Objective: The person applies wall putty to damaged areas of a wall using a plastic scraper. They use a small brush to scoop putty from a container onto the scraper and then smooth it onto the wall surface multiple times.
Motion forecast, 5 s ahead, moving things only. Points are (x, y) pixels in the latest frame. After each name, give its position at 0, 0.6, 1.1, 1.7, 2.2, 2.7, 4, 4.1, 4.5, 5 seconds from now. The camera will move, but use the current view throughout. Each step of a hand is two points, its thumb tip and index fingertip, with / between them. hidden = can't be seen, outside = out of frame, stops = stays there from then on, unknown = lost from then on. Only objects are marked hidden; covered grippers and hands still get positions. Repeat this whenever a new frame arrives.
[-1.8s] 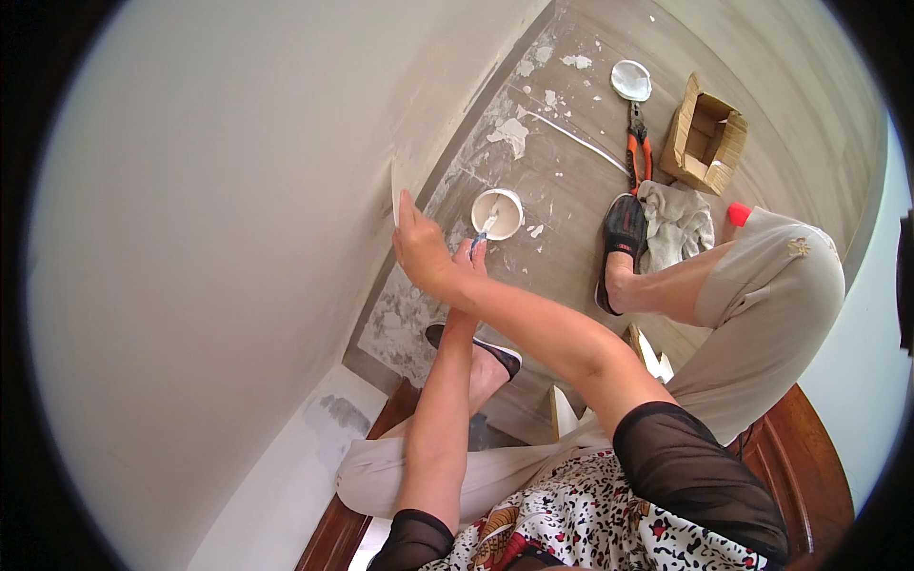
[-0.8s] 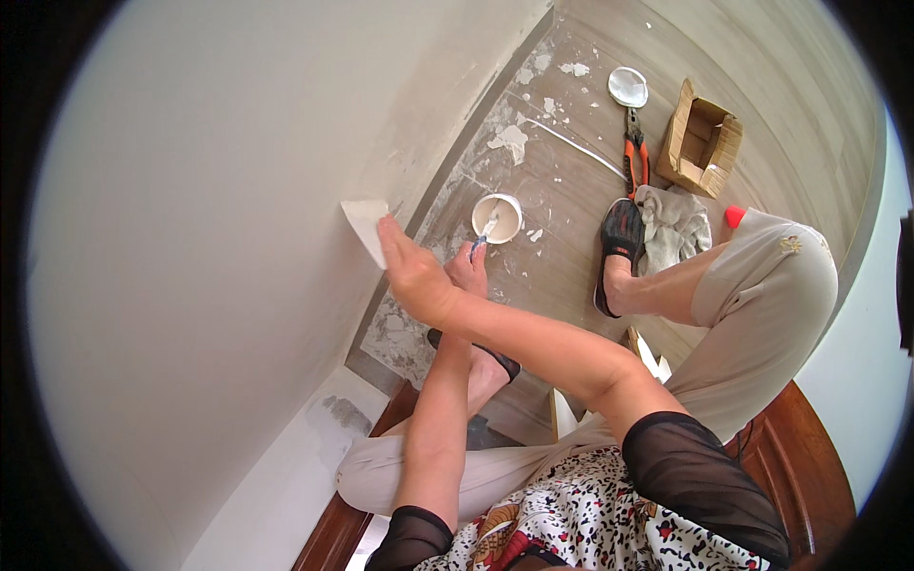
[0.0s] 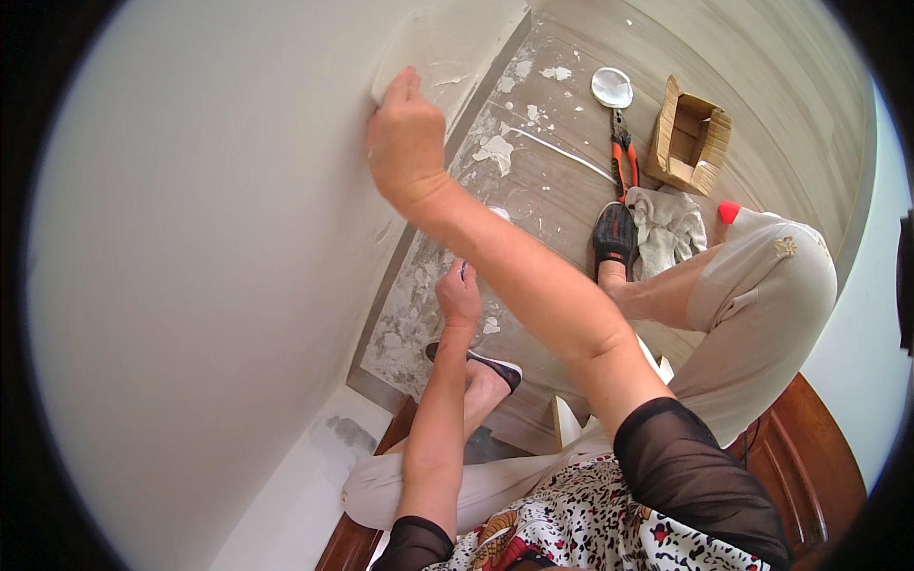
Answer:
white plastic scraper: (400, 60) (487, 94) (469, 90) (449, 79) (486, 19) (492, 69) (422, 8) outside (501, 83) (479, 91)
small blue-handled brush: (466, 267) (476, 250) (470, 254) (475, 251) (471, 250) (471, 253) (474, 248) (481, 245) (479, 249) (474, 254)
right hand: (396, 113)/(416, 69) (491, 101)/(496, 110) (481, 84)/(485, 93) (452, 62)/(454, 68) outside/(503, 10) (499, 63)/(503, 76) outside outside (504, 83)/(509, 96) (484, 83)/(490, 93)

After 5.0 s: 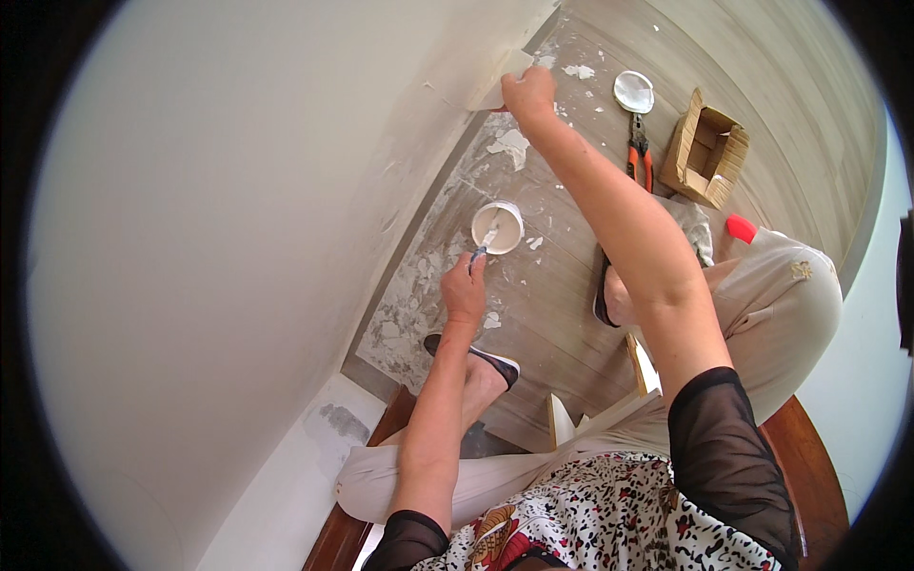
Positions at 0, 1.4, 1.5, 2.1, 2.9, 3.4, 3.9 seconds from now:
white plastic scraper: (501, 80) (522, 76) (521, 74) (504, 61) (501, 147) (464, 140) (455, 130)
right hand: (507, 72)/(512, 83) (520, 84)/(525, 99) (522, 80)/(527, 94) (509, 48)/(512, 64) (506, 167)/(512, 181) (468, 142)/(475, 155) (446, 140)/(454, 149)

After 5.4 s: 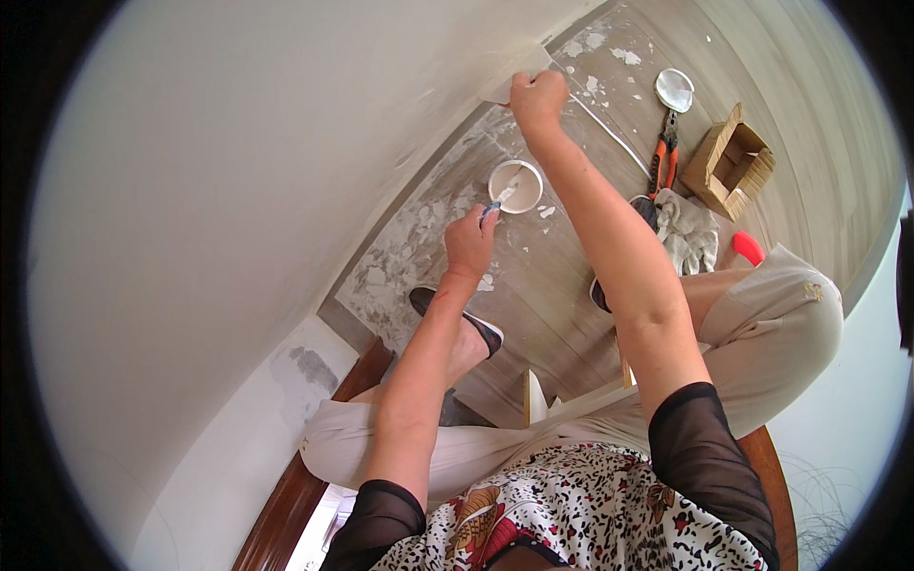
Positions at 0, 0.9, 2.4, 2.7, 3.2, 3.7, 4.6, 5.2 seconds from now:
white plastic scraper: (517, 73) (392, 93) (572, 163) (531, 180) (541, 174) (538, 129) (457, 8) (525, 60)
small blue-handled brush: (498, 201) (492, 199) (488, 191) (472, 193) (488, 211) (496, 203) (497, 198) (498, 195)
left hand: (497, 207)/(485, 217) (490, 205)/(479, 213) (479, 198)/(477, 216) (468, 203)/(469, 221) (482, 225)/(474, 226) (491, 215)/(481, 221) (510, 195)/(498, 206) (501, 197)/(492, 213)
right hand: (520, 72)/(524, 86) (350, 155)/(359, 153) (582, 178)/(584, 185) (551, 184)/(552, 190) (554, 177)/(549, 177) (558, 137)/(548, 132) (423, 24)/(433, 47) (527, 66)/(530, 77)

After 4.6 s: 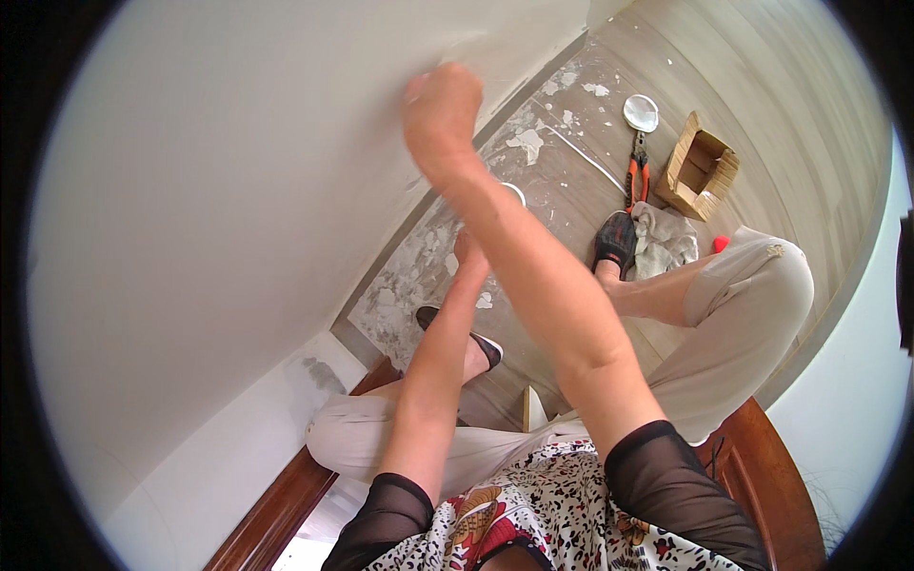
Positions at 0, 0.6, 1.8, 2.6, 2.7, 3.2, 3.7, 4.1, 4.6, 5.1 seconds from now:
white plastic scraper: (446, 60) (505, 98) (460, 73) (474, 140) (475, 138) (435, 128) (462, 157) (472, 100) (441, 182) (585, 160)
left hand: (503, 216)/(493, 228) (495, 219)/(488, 235) (495, 218)/(483, 225) (499, 218)/(490, 231) (499, 217)/(490, 230) (495, 215)/(489, 222) (499, 202)/(492, 205) (503, 220)/(493, 230) (492, 219)/(480, 230) (493, 203)/(487, 209)
right hand: (423, 73)/(431, 90) (507, 103)/(510, 112) (443, 97)/(448, 108) (480, 144)/(486, 156) (478, 140)/(484, 152) (414, 145)/(420, 155) (455, 182)/(459, 189) (457, 112)/(461, 121) (439, 211)/(439, 202) (596, 175)/(594, 186)

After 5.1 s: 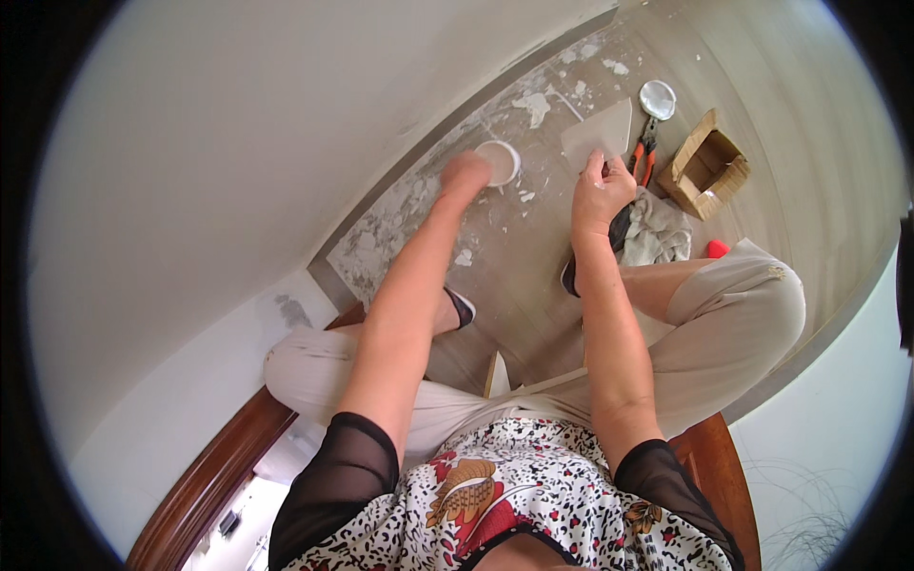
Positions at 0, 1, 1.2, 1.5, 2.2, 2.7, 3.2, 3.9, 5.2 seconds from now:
white plastic scraper: (597, 134) (539, 160) (536, 163) (534, 162) (541, 129) (494, 78) (426, 48) (501, 92) (415, 73)
small blue-handled brush: (484, 175) (474, 173) (481, 180) (477, 179) (465, 191) (477, 184) (489, 177) stops
left hand: (495, 162)/(488, 166) (465, 180)/(462, 195) (471, 189)/(464, 194) (461, 194)/(455, 192) (462, 202)/(455, 203) (488, 184)/(481, 192) (488, 183)/(477, 195) (489, 180)/(481, 193) (493, 177)/(484, 187)
right hand: (604, 152)/(601, 162) (546, 170)/(548, 178) (545, 167)/(541, 173) (542, 164)/(538, 164) (553, 140)/(547, 138) (480, 93)/(481, 107) (396, 82)/(394, 87) (507, 100)/(509, 112) (390, 100)/(392, 112)

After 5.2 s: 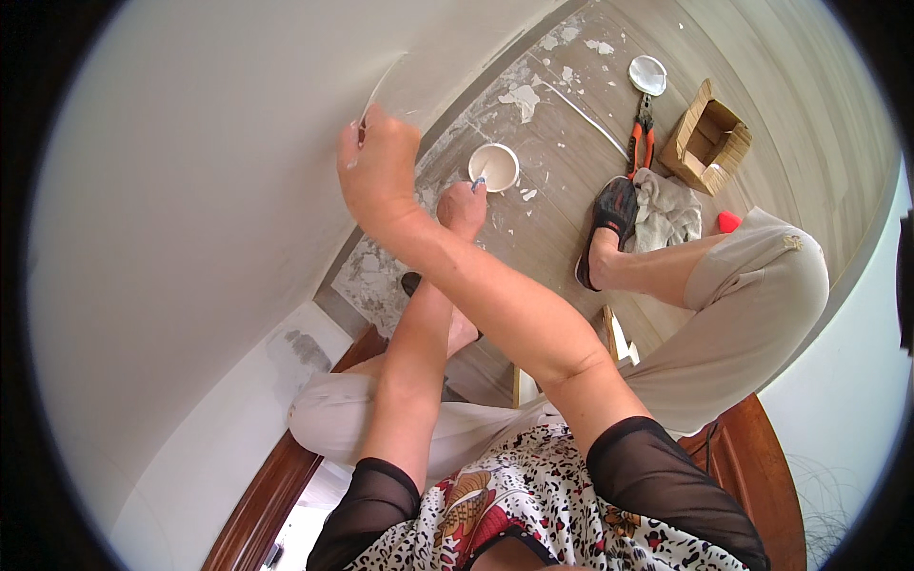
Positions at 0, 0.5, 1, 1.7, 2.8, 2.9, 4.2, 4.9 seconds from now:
white plastic scraper: (381, 89) (481, 111) (483, 81) (472, 57) (460, 84) (457, 87) (491, 69) (469, 66)
left hand: (482, 183)/(474, 194) (480, 183)/(472, 194) (485, 183)/(478, 196) (487, 180)/(480, 194) (488, 183)/(480, 196) (489, 183)/(481, 196) (483, 176)/(479, 184) (517, 154)/(521, 152)
right hand: (359, 124)/(364, 136) (481, 119)/(483, 132) (490, 82)/(489, 96) (465, 57)/(465, 69) (451, 89)/(456, 100) (449, 90)/(455, 102) (492, 71)/(497, 85) (453, 78)/(460, 97)

